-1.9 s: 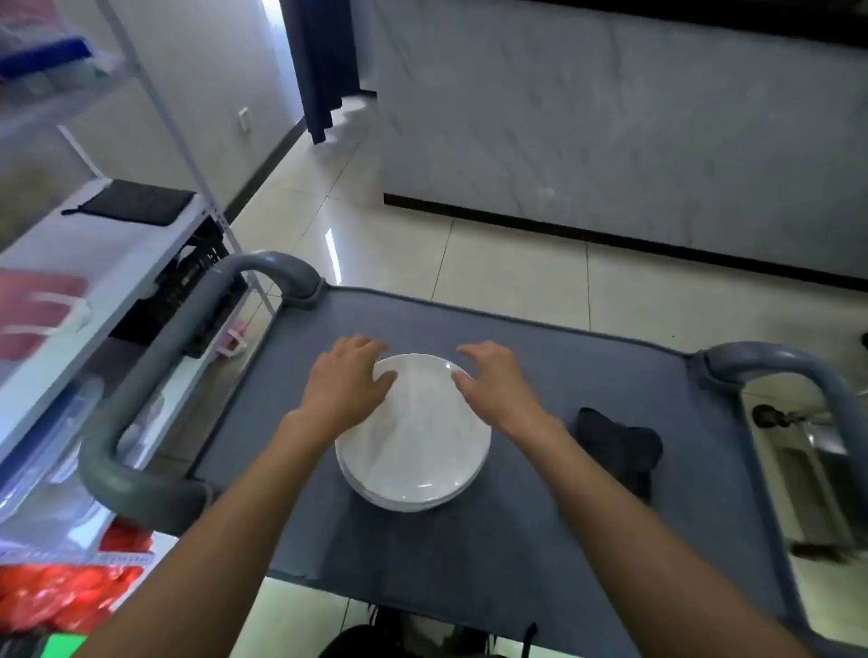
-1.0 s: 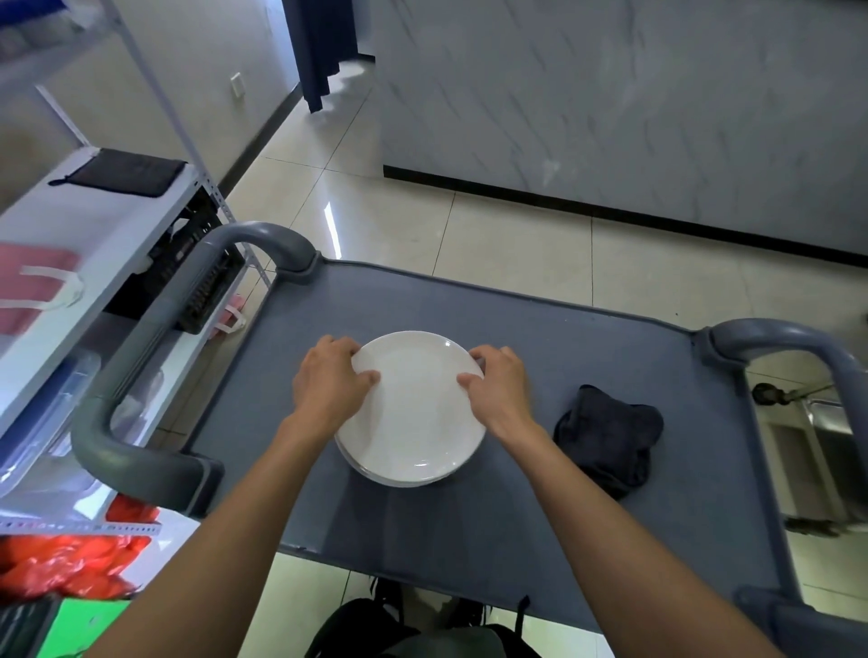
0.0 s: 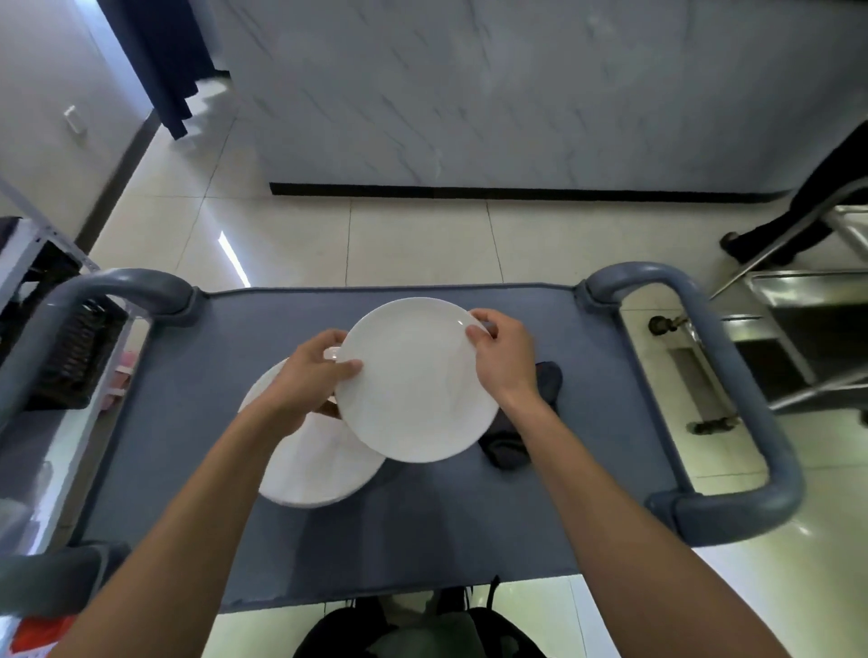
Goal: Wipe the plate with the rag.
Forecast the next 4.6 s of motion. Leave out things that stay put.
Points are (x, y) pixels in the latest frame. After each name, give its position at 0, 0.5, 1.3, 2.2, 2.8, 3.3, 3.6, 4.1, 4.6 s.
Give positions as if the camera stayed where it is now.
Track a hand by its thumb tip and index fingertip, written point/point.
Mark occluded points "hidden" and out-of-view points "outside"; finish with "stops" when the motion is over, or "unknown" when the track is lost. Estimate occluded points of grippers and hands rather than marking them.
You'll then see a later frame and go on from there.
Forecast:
white round plate: (416, 380) (464, 368) (450, 358) (505, 363) (518, 389) (498, 346) (508, 339) (492, 346) (512, 368)
dark gray rag with yellow underside: (522, 418) (522, 418) (542, 403) (559, 398) (554, 335) (553, 386) (535, 387) (558, 364) (520, 331)
left hand: (359, 358)/(362, 344) (405, 357)/(409, 337) (392, 358)/(395, 337) (457, 374)/(461, 342) (467, 397)/(469, 362) (460, 375)/(454, 340) (468, 364)/(466, 334) (452, 377)/(444, 339) (463, 392)/(462, 357)
right hand: (474, 327)/(462, 321) (555, 352)/(550, 341) (508, 423)/(505, 390) (518, 418)/(519, 373) (511, 342)/(496, 309) (518, 401)/(512, 364) (490, 414)/(479, 373) (538, 378)/(527, 345) (486, 346)/(465, 314)

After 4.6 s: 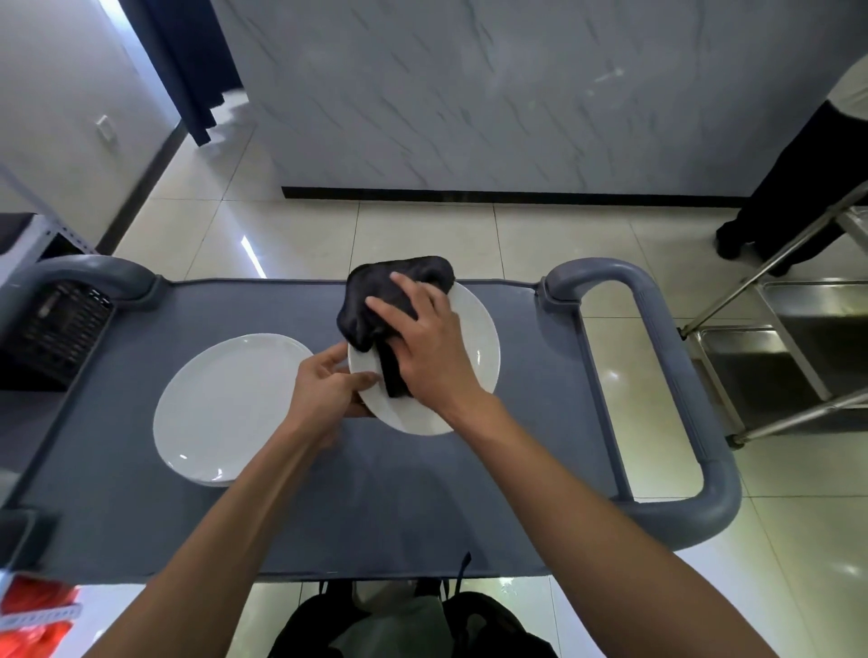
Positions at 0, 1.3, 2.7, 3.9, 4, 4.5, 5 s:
white round plate: (423, 357) (395, 346) (401, 351) (407, 353) (408, 353) (411, 349) (414, 347)
dark gray rag with yellow underside: (393, 312) (429, 348) (403, 344) (442, 342) (444, 343) (453, 344) (452, 342)
left hand: (375, 380)/(378, 345) (352, 381)/(346, 344) (350, 380)/(354, 341) (350, 376)/(352, 335) (352, 376)/(352, 334) (345, 356)/(361, 340) (339, 332)/(362, 371)
right hand: (395, 333)/(375, 300) (434, 366)/(429, 333) (405, 368)/(387, 339) (441, 346)/(471, 285) (444, 347)/(473, 292) (455, 347)/(485, 311) (461, 350)/(490, 313)

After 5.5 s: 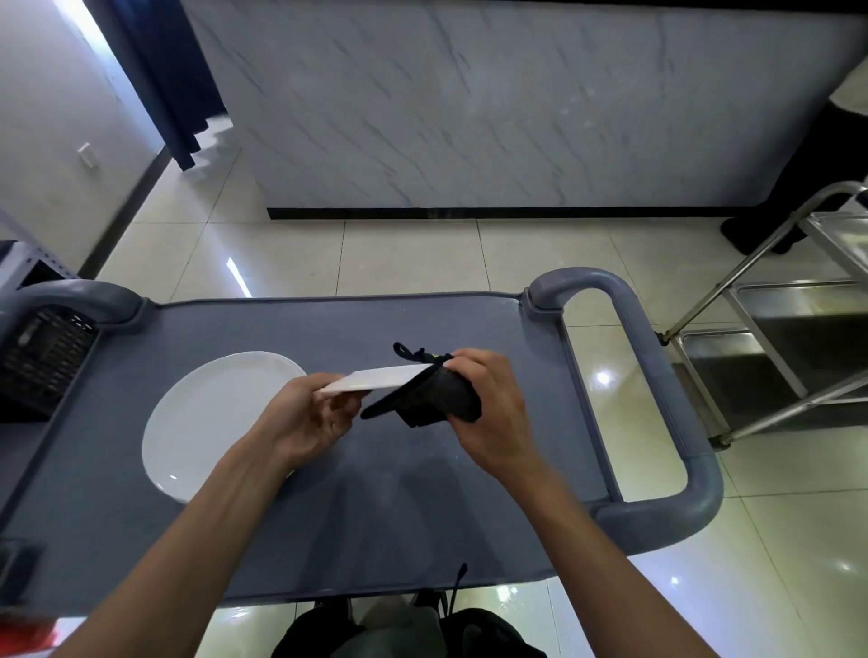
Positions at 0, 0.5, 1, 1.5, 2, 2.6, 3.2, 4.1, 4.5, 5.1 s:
white round plate: (391, 377) (391, 376) (394, 370) (391, 367) (411, 392) (388, 376) (390, 401) (336, 333) (336, 327) (356, 355)
dark gray rag with yellow underside: (427, 392) (444, 418) (445, 398) (434, 394) (398, 387) (412, 349) (403, 362) (388, 360) (355, 375) (433, 327)
left hand: (349, 385)/(360, 385) (334, 379)/(348, 368) (348, 375)/(345, 350) (341, 373)/(338, 350) (363, 388)/(369, 367) (334, 383)/(334, 355) (351, 394)/(358, 356) (286, 359)/(286, 331) (286, 354)/(285, 327) (294, 370)/(300, 339)
right hand: (448, 391)/(452, 359) (470, 420)/(451, 386) (454, 396)/(456, 354) (428, 389)/(454, 342) (400, 382)/(391, 338) (418, 330)/(430, 288) (402, 342)/(405, 301) (381, 359)/(413, 313) (348, 385)/(358, 336) (432, 317)/(450, 273)

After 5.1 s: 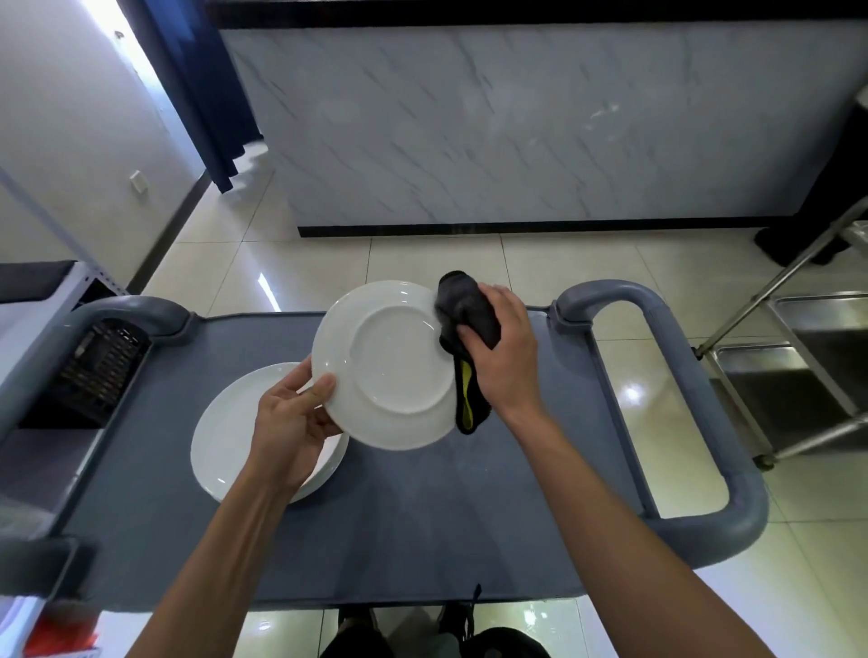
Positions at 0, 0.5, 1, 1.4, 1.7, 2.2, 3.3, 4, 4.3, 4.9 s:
white round plate: (392, 365) (396, 382) (414, 369) (447, 362) (465, 355) (454, 391) (448, 415) stops
dark gray rag with yellow underside: (465, 339) (387, 345) (471, 391) (514, 394) (535, 394) (542, 403) (506, 437) (420, 403) (333, 402) (255, 414)
left hand: (334, 379)/(339, 350) (342, 380)/(346, 352) (364, 368)/(367, 342) (412, 359)/(425, 335) (430, 371)/(442, 360) (437, 423)/(457, 416) (420, 489)/(443, 468) (346, 423)/(355, 404) (240, 423)/(230, 404) (217, 431)/(208, 423)
right hand: (465, 329)/(482, 286) (387, 341)/(385, 295) (480, 392)/(484, 350) (522, 392)/(530, 354) (540, 387)/(552, 351) (548, 398)/(558, 363) (512, 435)/(510, 400) (422, 402)/(417, 363) (337, 401)/(329, 360) (264, 417)/(252, 380)

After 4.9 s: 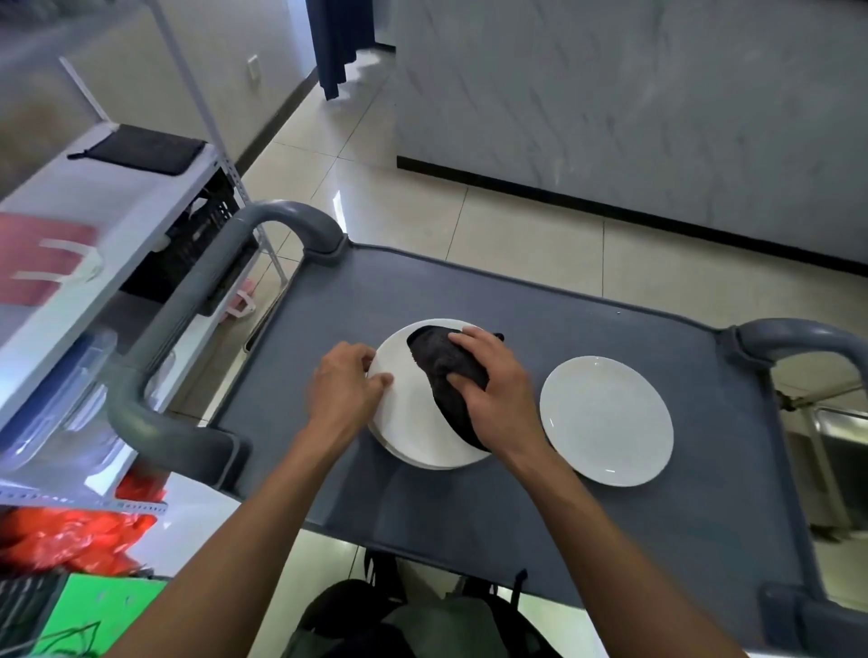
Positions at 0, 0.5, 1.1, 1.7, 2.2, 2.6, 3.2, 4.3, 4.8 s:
white round plate: (438, 392) (443, 392) (443, 393) (445, 391) (441, 386) (450, 368) (503, 348) (640, 346) (665, 375)
dark gray rag with yellow underside: (449, 374) (431, 380) (432, 383) (436, 377) (424, 374) (421, 338) (528, 354) (679, 362) (654, 319)
left hand: (386, 374)/(376, 362) (388, 372)/(377, 361) (376, 365)/(376, 365) (389, 377)/(399, 363) (383, 380)/(398, 354) (398, 365)/(409, 337) (449, 354)/(454, 322) (574, 365)/(587, 331) (599, 375)/(611, 344)
right hand: (457, 380)/(453, 339) (436, 396)/(433, 352) (449, 401)/(441, 357) (453, 391)/(451, 349) (444, 406)/(424, 356) (446, 346)/(429, 305) (549, 370)/(558, 320) (708, 375)/(714, 334) (675, 325)/(669, 284)

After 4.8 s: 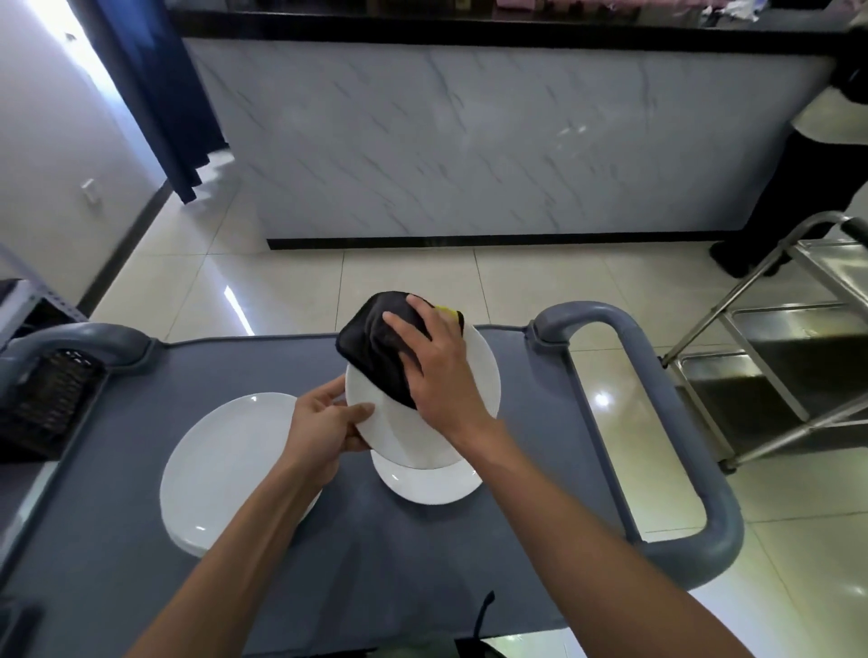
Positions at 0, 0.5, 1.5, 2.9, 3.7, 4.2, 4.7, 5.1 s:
white round plate: (422, 391) (425, 399) (420, 370) (426, 404) (396, 404) (353, 414) (358, 391) (369, 389)
dark gray rag with yellow underside: (391, 346) (400, 359) (430, 414) (458, 399) (390, 376) (364, 395) (370, 385) (372, 386)
left hand: (370, 408)/(375, 377) (372, 419)/(376, 388) (380, 410)/(377, 377) (374, 439)/(376, 399) (338, 416)/(349, 380) (302, 414)/(315, 382) (294, 365)/(321, 379) (336, 377)/(357, 370)
right hand: (409, 346)/(392, 313) (418, 353)/(399, 322) (462, 423)/(449, 387) (485, 398)/(474, 361) (407, 381)/(416, 327) (368, 402)/(414, 327) (375, 398)/(425, 339) (391, 392)/(424, 340)

